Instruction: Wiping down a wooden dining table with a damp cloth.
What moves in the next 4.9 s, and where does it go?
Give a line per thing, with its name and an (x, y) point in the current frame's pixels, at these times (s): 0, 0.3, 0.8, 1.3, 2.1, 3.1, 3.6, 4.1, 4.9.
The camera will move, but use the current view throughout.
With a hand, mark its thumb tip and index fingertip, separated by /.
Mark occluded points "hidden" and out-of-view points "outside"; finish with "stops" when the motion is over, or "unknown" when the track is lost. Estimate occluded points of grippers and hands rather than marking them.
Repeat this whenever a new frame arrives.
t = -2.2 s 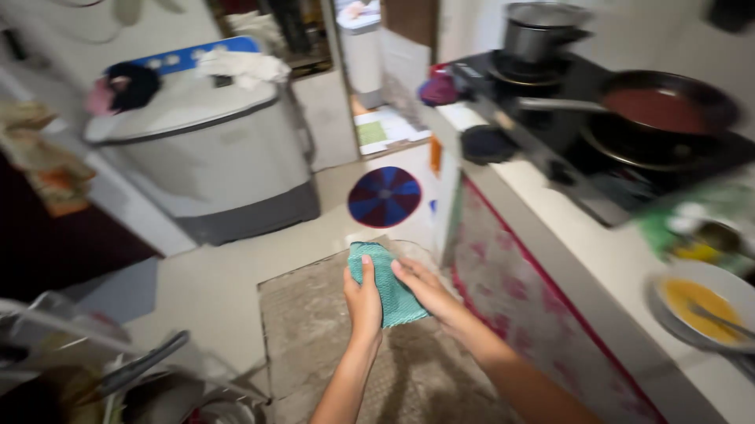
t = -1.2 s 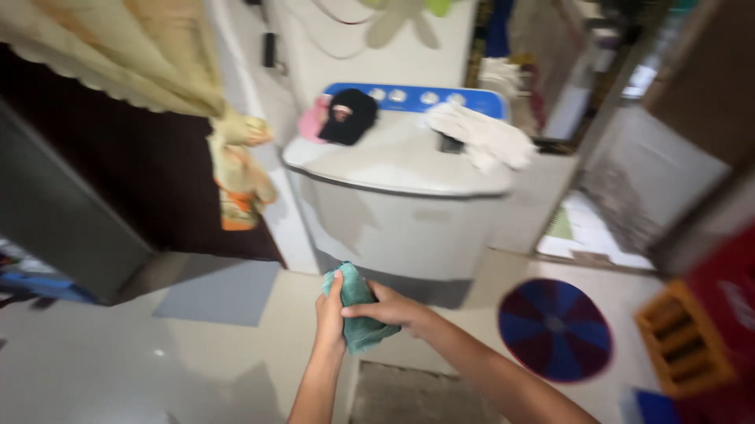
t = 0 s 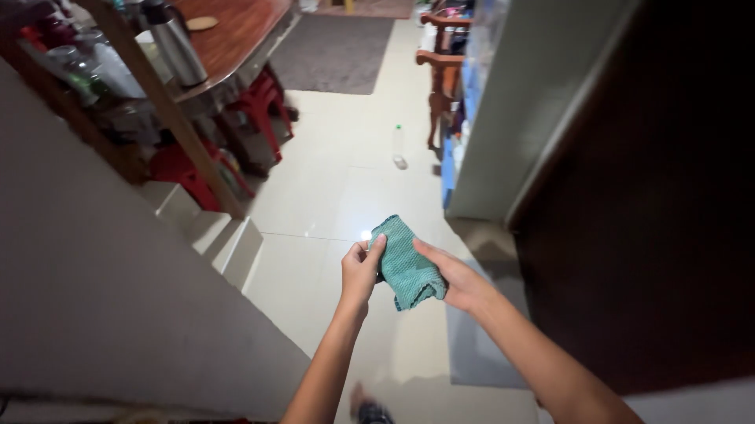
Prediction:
teal cloth: (406, 264) (376, 184) (358, 111) (342, 51) (332, 7) outside outside (270, 1) (261, 29)
left hand: (381, 235)/(382, 248) (354, 164)/(359, 176) (342, 96)/(345, 105) (326, 41)/(327, 48) (300, 7)/(302, 11) outside outside outside (237, 6)/(239, 13)
right hand: (417, 241)/(397, 245) (386, 161)/(369, 170) (371, 91)/(354, 100) (349, 34)/(338, 45) (333, 1)/(330, 8) outside outside (271, 3)/outside (265, 33)/(255, 29)

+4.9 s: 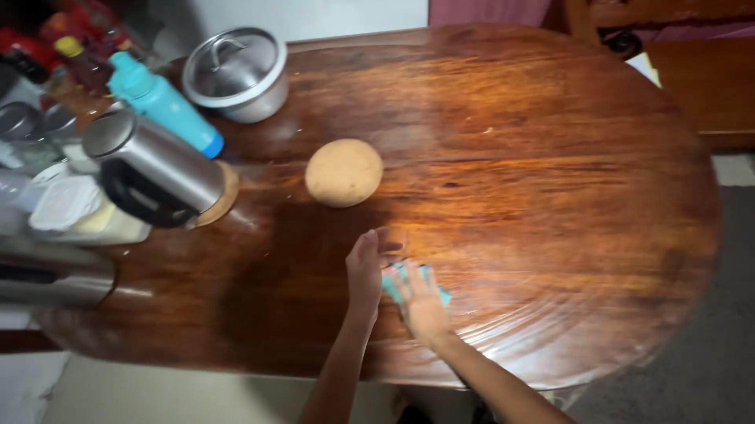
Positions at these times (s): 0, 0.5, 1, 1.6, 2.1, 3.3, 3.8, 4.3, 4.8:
teal cloth: (410, 285) (559, 244) (385, 326) (505, 299) (340, 319) (332, 266) (618, 171) (361, 259) (668, 131)
left hand: (370, 232)/(387, 231) (383, 233)/(398, 231) (341, 245)/(359, 243) (331, 256)/(350, 251) (301, 268)/(319, 263) (354, 215)/(369, 212) (390, 190)/(405, 187) (344, 212)/(361, 206) (401, 173)/(415, 172)
right hand: (400, 301)/(397, 273) (553, 245)/(553, 227) (381, 343)/(365, 313) (499, 314)/(496, 287) (328, 333)/(318, 319) (362, 264)/(354, 252) (603, 173)/(605, 156) (357, 266)/(352, 249) (661, 148)/(670, 140)

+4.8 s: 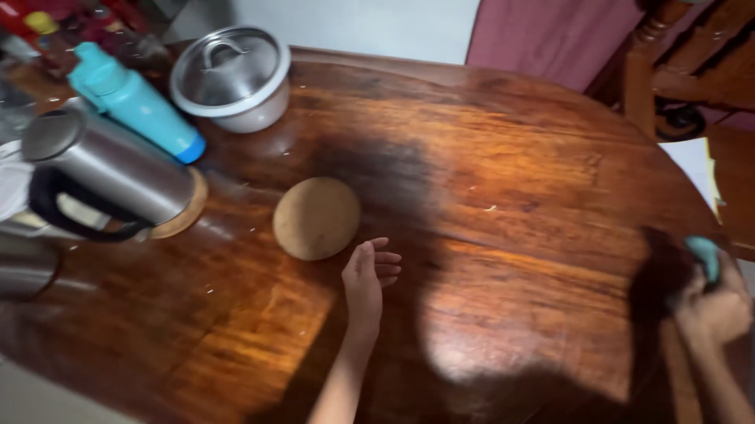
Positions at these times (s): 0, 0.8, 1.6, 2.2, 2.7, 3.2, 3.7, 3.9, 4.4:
teal cloth: (704, 258) (335, 307) (497, 171) (538, 187) (466, 162) (367, 285) (512, 269) (415, 297) (279, 311)
left hand: (365, 245)/(385, 242) (346, 236)/(364, 229) (364, 229)/(380, 223) (364, 211)/(382, 207) (334, 223)/(352, 217) (281, 254)/(307, 244) (171, 315)/(205, 303) (133, 330)/(167, 318) (80, 336)/(124, 320)
right hand: (690, 275)/(703, 268) (379, 282)/(373, 266) (498, 175)/(492, 166) (545, 183)/(545, 182) (463, 170)/(456, 151) (384, 289)/(374, 282) (491, 271)/(507, 243) (404, 300)/(410, 275) (287, 300)/(294, 295)

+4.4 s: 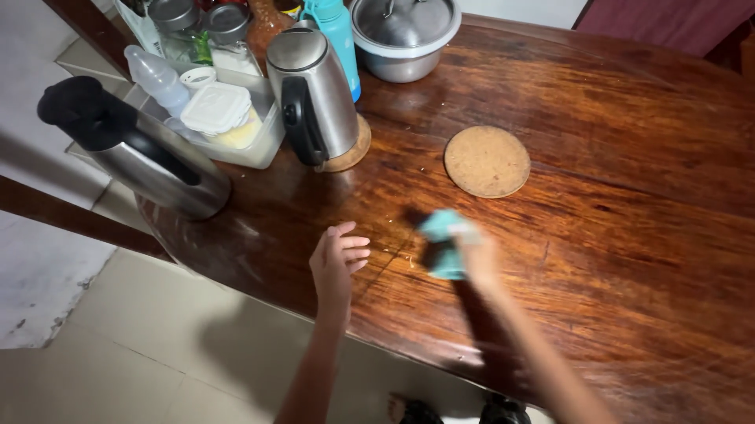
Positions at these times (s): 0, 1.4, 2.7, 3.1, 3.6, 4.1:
teal cloth: (446, 243) (655, 300) (565, 223) (531, 202) (627, 225) (609, 108)
round cork trivet: (487, 161) (487, 161) (487, 161) (478, 170) (589, 194) (614, 206)
left hand: (331, 228)/(353, 223) (382, 222)/(402, 222) (433, 198)/(429, 192) (449, 168)/(433, 162) (542, 196)/(542, 188) (463, 113)/(465, 111)
right hand: (460, 231)/(459, 229) (652, 305)/(662, 288) (588, 211)/(580, 209) (545, 183)/(539, 184) (646, 208)/(644, 214) (606, 108)/(620, 95)

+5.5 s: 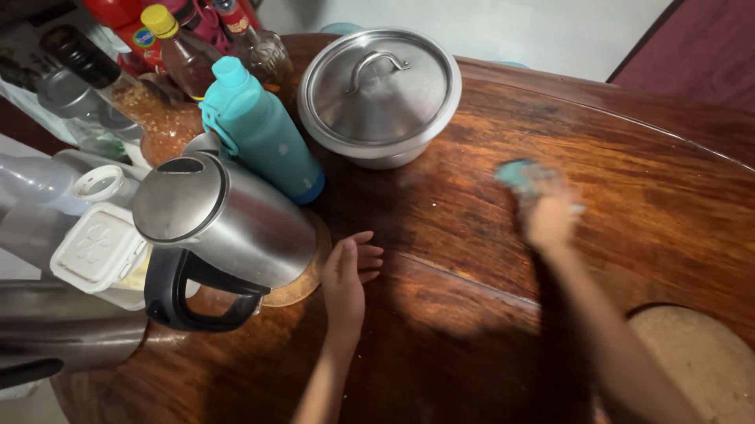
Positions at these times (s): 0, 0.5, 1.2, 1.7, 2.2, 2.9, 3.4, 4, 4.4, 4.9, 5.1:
teal cloth: (527, 181) (398, 303) (609, 141) (391, 296) (511, 95) (415, 255) (530, 236) (352, 344) outside (364, 383) (325, 386)
left hand: (348, 239)/(371, 235) (367, 221)/(390, 222) (400, 206)/(420, 209) (363, 199)/(385, 200) (372, 188)/(394, 190) (349, 233)/(366, 229) (318, 323)/(316, 301) (250, 407)/(247, 378) outside (345, 419)/(348, 378) (310, 420)/(315, 383)
right hand: (521, 193)/(526, 168) (410, 305)/(407, 305) (597, 146)/(610, 125) (366, 315)/(362, 302) (508, 104)/(515, 90) (408, 275)/(396, 258) (525, 249)/(527, 232) (342, 356)/(342, 326) outside/(425, 423) (355, 387)/(366, 355) (333, 383)/(331, 359)

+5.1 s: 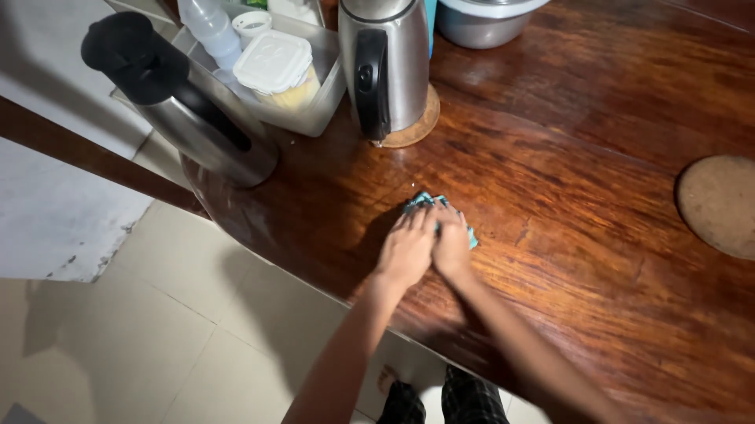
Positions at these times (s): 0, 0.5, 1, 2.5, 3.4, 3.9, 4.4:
teal cloth: (434, 214) (503, 175) (366, 209) (344, 204) (361, 207) (364, 254) (389, 192)
left hand: (426, 233)/(432, 205) (431, 236)/(448, 202) (331, 222)/(326, 198) (283, 217)/(283, 199) (269, 230)/(270, 212) (287, 243)/(287, 226) (315, 234)/(316, 218)
right hand: (436, 218)/(434, 201) (487, 178)/(500, 156) (374, 211)/(360, 198) (366, 197)/(332, 197) (378, 205)/(352, 211) (384, 241)/(354, 254) (422, 192)/(378, 189)

